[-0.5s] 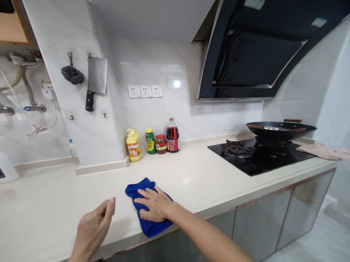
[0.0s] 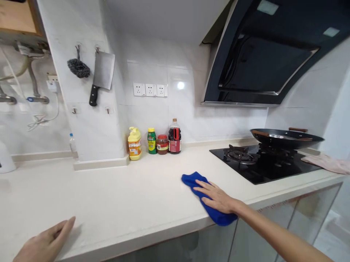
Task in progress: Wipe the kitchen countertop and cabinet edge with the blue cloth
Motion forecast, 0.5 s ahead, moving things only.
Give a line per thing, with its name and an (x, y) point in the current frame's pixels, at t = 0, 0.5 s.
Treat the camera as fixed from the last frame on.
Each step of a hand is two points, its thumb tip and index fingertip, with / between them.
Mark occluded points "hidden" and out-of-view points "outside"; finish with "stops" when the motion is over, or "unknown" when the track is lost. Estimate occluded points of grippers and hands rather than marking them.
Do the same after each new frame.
blue cloth: (209, 198) (218, 177)
left hand: (69, 219)/(72, 222) (79, 215)/(73, 222)
right hand: (202, 198)/(194, 188) (206, 173)/(209, 167)

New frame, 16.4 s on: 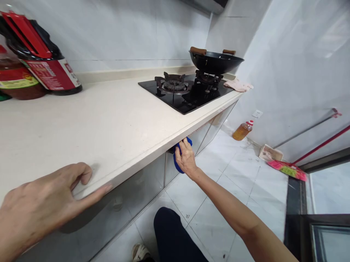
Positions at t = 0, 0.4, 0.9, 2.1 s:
blue cloth: (182, 154) (169, 162) (126, 192) (149, 138)
left hand: (107, 183)/(77, 187) (108, 183)/(82, 186) (108, 185)/(81, 185) (47, 199)/(51, 219)
right hand: (178, 148)/(175, 139) (166, 158)/(164, 149) (109, 214)/(108, 193) (137, 129)/(134, 120)

